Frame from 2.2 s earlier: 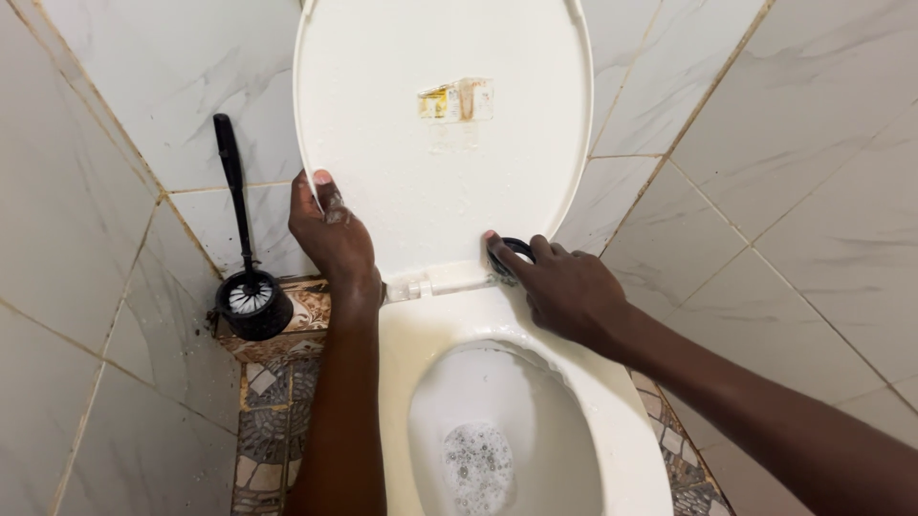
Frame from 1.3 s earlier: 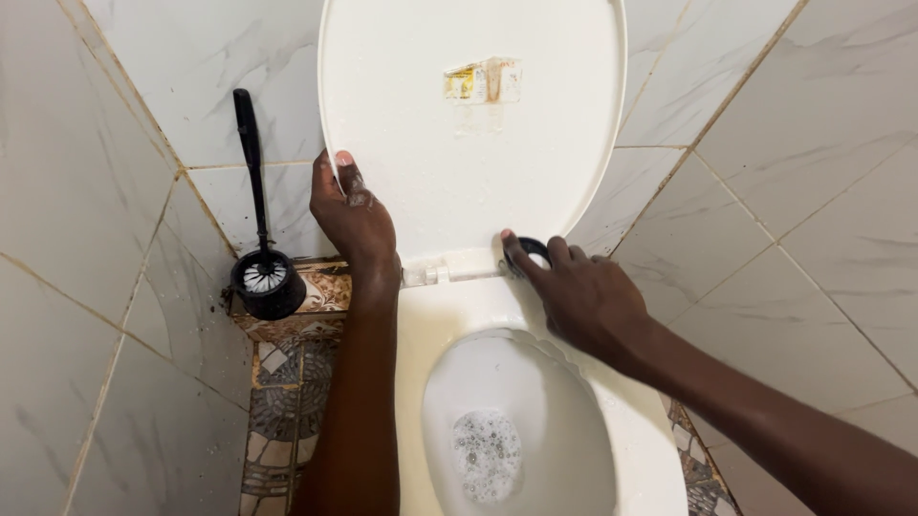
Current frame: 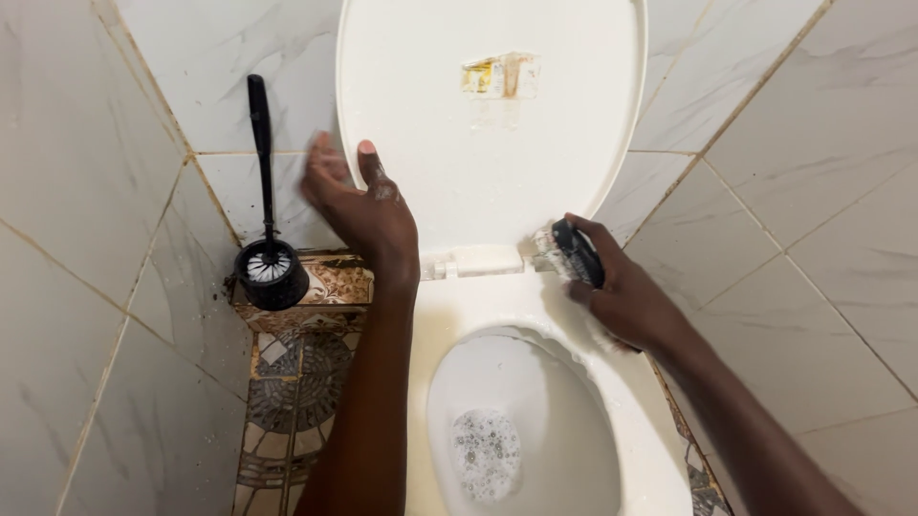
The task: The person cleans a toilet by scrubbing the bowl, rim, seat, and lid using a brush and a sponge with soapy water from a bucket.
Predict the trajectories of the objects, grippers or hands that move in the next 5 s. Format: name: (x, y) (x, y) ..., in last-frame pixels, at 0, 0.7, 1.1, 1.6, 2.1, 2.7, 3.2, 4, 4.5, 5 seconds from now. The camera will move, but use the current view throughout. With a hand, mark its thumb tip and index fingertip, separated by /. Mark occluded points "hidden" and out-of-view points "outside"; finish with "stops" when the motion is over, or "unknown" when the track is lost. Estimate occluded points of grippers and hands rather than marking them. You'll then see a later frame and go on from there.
black scrub brush with white bristles: (577, 261) (583, 270) (602, 288) (682, 343) (738, 414) (732, 420) (669, 362) (625, 360) (590, 297) (508, 243)
thin bent green wire: hidden hidden (537, 199) (542, 212) (528, 270) (376, 172) (364, 232) hidden hidden hidden
left hand: (369, 145)/(325, 132) (543, 232)/(545, 206) (519, 191)/(514, 190) (508, 183)/(501, 178) (533, 199)/(525, 191) (274, 107)/(273, 101) (345, 218)/(320, 226) (309, 237)/(299, 219) (376, 204)/(346, 181) (410, 239)/(405, 243)
right hand: (572, 291)/(576, 227) (554, 260)/(574, 223) (591, 260)/(583, 251) (711, 322)/(673, 304) (768, 398)/(734, 385) (745, 393)/(724, 392) (644, 377)/(688, 350) (600, 385)/(646, 333) (578, 312)/(588, 263) (534, 259)/(467, 241)

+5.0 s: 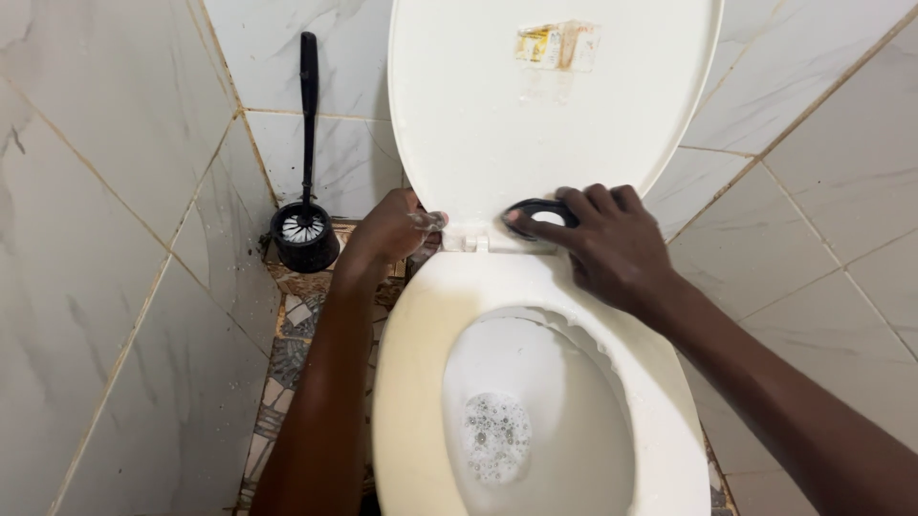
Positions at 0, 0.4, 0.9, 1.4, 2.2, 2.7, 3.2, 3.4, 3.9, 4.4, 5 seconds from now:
black scrub brush with white bristles: (552, 224) (517, 225) (540, 227) (514, 226) (606, 231) (657, 220) (636, 230) (679, 174) (620, 232) (599, 187) (558, 117)
right hand: (577, 243)/(511, 217) (550, 232)/(477, 225) (568, 235)/(497, 224) (546, 241)/(476, 227) (623, 269)/(571, 219) (657, 235)/(605, 209) (644, 252)/(595, 209) (694, 206)/(637, 157) (630, 256)/(583, 218) (613, 212)/(553, 176) (562, 161)/(543, 89)

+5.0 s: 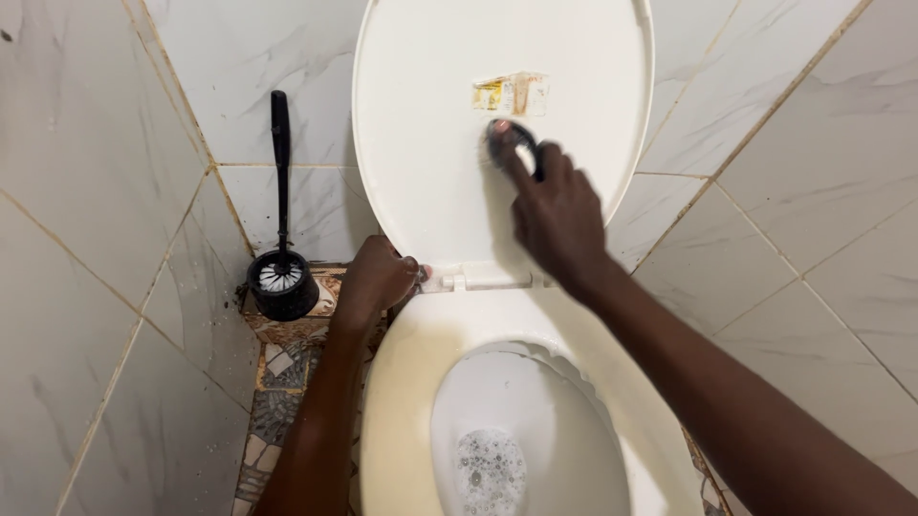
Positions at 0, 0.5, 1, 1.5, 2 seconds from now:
black scrub brush with white bristles: (521, 158) (445, 214) (450, 250) (442, 241) (433, 180)
right hand: (529, 198)/(503, 134) (469, 243)/(402, 196) (470, 273)/(401, 247) (473, 267)/(398, 241) (458, 218)/(399, 172)

